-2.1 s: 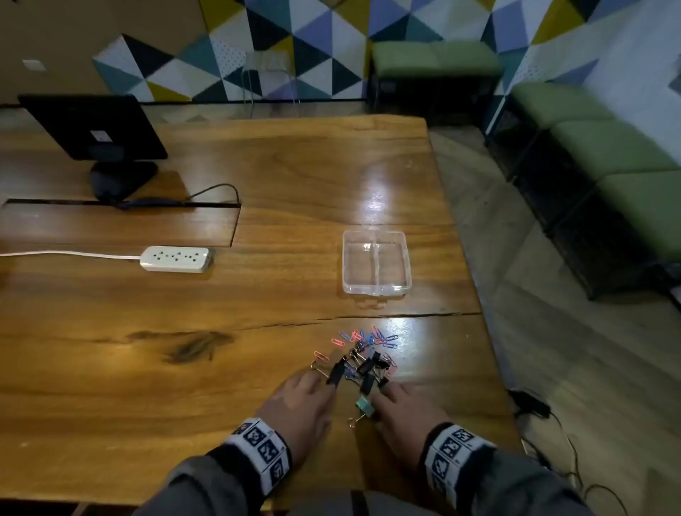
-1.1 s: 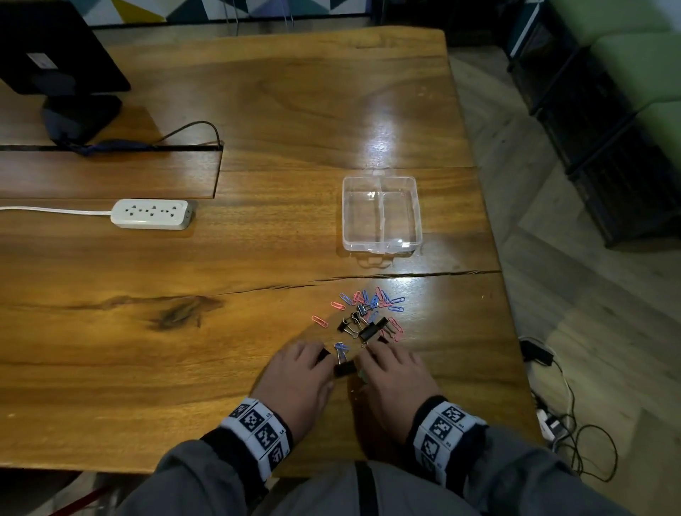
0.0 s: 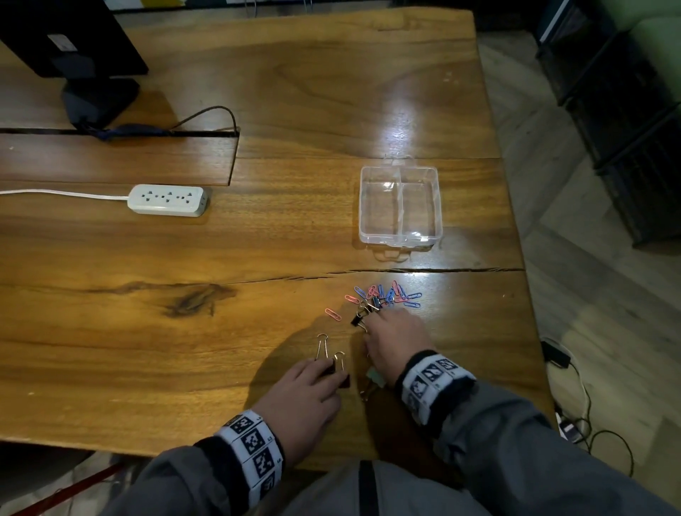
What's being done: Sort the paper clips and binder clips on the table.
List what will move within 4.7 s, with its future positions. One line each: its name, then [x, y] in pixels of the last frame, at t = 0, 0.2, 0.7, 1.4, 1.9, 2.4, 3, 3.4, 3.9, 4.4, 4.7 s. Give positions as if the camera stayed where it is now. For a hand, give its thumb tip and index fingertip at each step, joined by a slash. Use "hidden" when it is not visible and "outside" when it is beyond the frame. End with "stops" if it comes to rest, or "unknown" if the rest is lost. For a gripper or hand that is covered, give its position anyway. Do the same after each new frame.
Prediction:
bunch of pink and blue paper clips: [386, 295] [386, 295] [386, 295] [386, 295] [386, 295] [386, 295] [386, 295] [386, 295] [386, 295] [396, 300] [399, 303]
bunch of large black binder clips: [336, 373] hidden hidden hidden hidden [343, 351] stops
left hand: [332, 418]/[332, 408] [346, 377]/[352, 350] [363, 343]/[366, 326] [363, 353]/[377, 320] [354, 366]/[365, 337] [325, 346]/[343, 315] [344, 346]/[361, 312] [365, 357]/[379, 327] [359, 333]/[362, 304] [387, 303]/[379, 292] [389, 301]/[381, 293]
right hand: [367, 336]/[366, 328] [412, 350]/[406, 347] [394, 361]/[392, 323] [426, 379]/[415, 346] [392, 383]/[380, 353] [385, 407]/[366, 366] [406, 373]/[388, 337] [417, 369]/[399, 333] [405, 353]/[391, 319] [415, 334]/[402, 310] [421, 340]/[408, 319]

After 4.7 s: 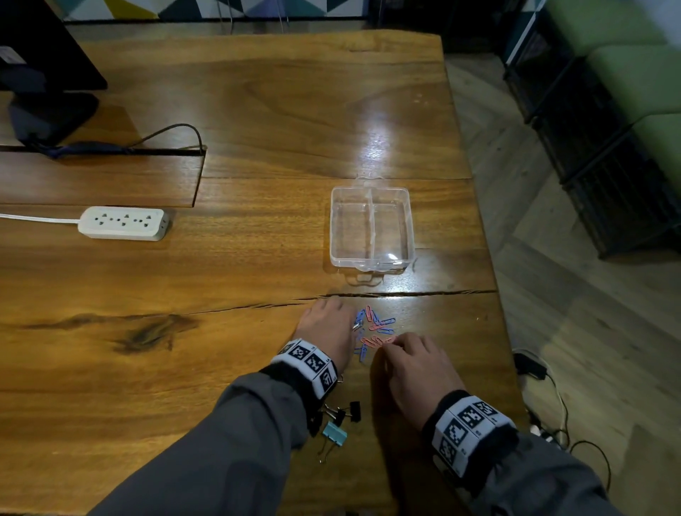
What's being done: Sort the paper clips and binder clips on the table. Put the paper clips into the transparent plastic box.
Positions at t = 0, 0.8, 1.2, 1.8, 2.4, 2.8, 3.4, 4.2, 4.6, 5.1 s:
transparent plastic box: [371, 228] [371, 228] [372, 228] [357, 236] [344, 243] [348, 252] [355, 262] stops
bunch of pink and blue paper clips: [372, 330] [367, 332] [364, 334] [358, 333] [349, 337] [361, 340] [357, 285] stops
left hand: [362, 329]/[354, 320] [317, 327]/[317, 328] [355, 284]/[367, 250] [334, 272]/[325, 269] [322, 286]/[321, 274] [326, 300]/[327, 287] [322, 300]/[324, 293] [323, 299]/[323, 295] [329, 300]/[330, 294] [330, 306]/[330, 298]
right hand: [394, 370]/[382, 347] [348, 359]/[326, 319] [403, 345]/[392, 314] [365, 369]/[360, 310] [362, 345]/[351, 326] [379, 335]/[379, 333] [391, 299]/[378, 293] [403, 359]/[392, 322] [352, 371]/[368, 331] [381, 342]/[375, 341]

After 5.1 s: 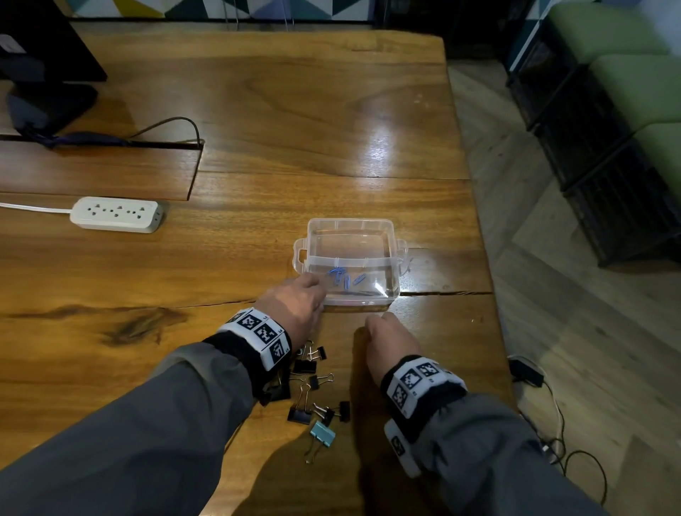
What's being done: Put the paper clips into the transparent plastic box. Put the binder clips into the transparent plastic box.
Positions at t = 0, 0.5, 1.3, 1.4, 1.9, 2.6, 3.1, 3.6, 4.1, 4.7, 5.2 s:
bunch of large black binder clips: [280, 395] [280, 395] [280, 395] [280, 395] [280, 395] [280, 395] [280, 395] [280, 395] hidden hidden [277, 368]
bunch of black binder clips: [314, 382] [314, 382] [314, 382] [314, 382] [314, 382] [314, 382] [314, 382] [314, 382] [314, 382] [319, 365] [363, 380]
left hand: [322, 303]/[322, 295] [320, 305]/[324, 290] [367, 344]/[370, 336] [369, 343]/[369, 333] [367, 345]/[373, 347] [371, 352]/[381, 342] [365, 343]/[368, 336] [287, 294]/[289, 295] [304, 420]/[297, 344] [305, 397]/[316, 379] [282, 363]/[283, 353]
right hand: [373, 341]/[366, 340] [378, 276]/[375, 267] [385, 344]/[388, 345] [383, 345]/[387, 345] [382, 345]/[383, 345] [395, 358]/[392, 352] [382, 327]/[392, 328] [372, 334]/[375, 334] [323, 463]/[323, 384] [324, 405]/[318, 378] [358, 372]/[352, 363]

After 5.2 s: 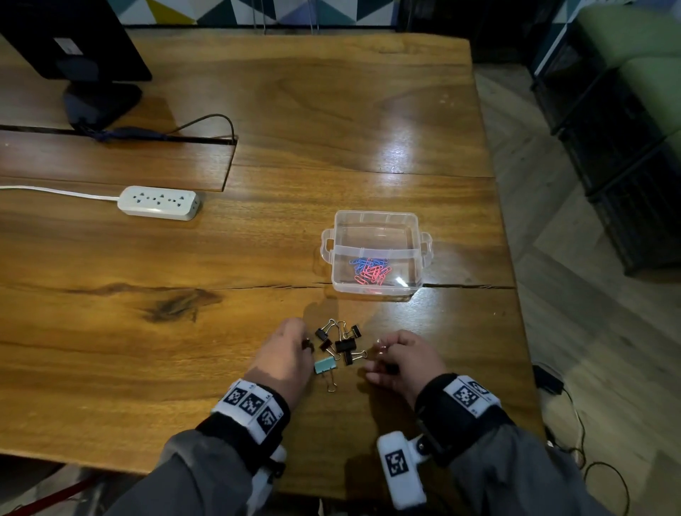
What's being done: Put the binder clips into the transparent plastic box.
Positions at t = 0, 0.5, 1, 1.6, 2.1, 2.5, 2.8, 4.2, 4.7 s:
teal binder clip: [326, 366] [326, 366] [326, 366] [326, 366] [326, 366] [326, 366] [326, 366] [341, 369] [337, 372]
bunch of large black binder clips: [308, 345] [273, 345] [296, 387] [285, 371] [295, 353] hidden hidden [371, 229] [371, 229]
bunch of black binder clips: [385, 365] [379, 351] [344, 356] [347, 343] [401, 322] hidden hidden [411, 334] [360, 327]
left hand: [309, 344]/[311, 334] [281, 317]/[278, 320] [304, 343]/[301, 346] [304, 353]/[305, 334] [312, 333]/[294, 327] [337, 328]/[323, 317] [328, 324]/[320, 322] [339, 370]/[344, 346] [336, 372]/[340, 363]
right hand: [381, 357]/[375, 348] [363, 323]/[357, 330] [332, 382]/[337, 345] [345, 352]/[351, 355] [386, 299]/[389, 302] [348, 366]/[341, 333] [348, 360]/[344, 332] [409, 315]/[398, 316] [349, 336]/[361, 320]

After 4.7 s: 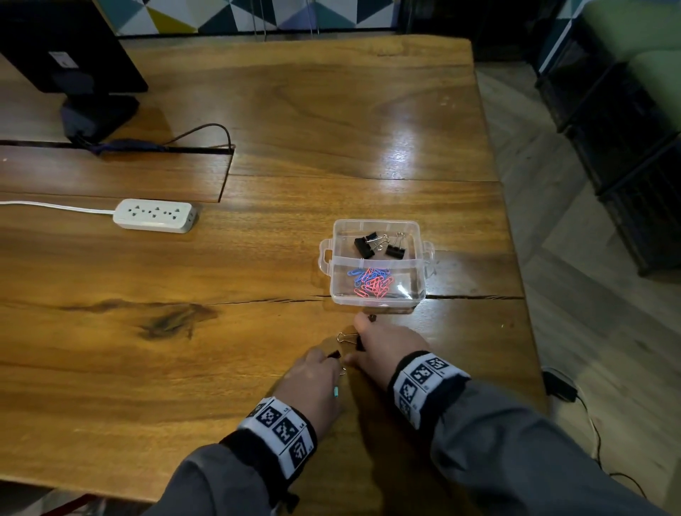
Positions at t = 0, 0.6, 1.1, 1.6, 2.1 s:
teal binder clip: [336, 392] hidden hidden [349, 226] [340, 249]
bunch of black binder clips: [361, 343] [417, 283] [381, 241] stops
left hand: [336, 390]/[340, 381] [362, 359]/[341, 339] [353, 362]/[359, 347] [364, 237]/[362, 226] [343, 293]/[348, 280]
right hand: [349, 353]/[361, 335] [408, 271]/[407, 268] [390, 216]/[393, 213] [374, 346]/[360, 314] [364, 335]/[355, 317]

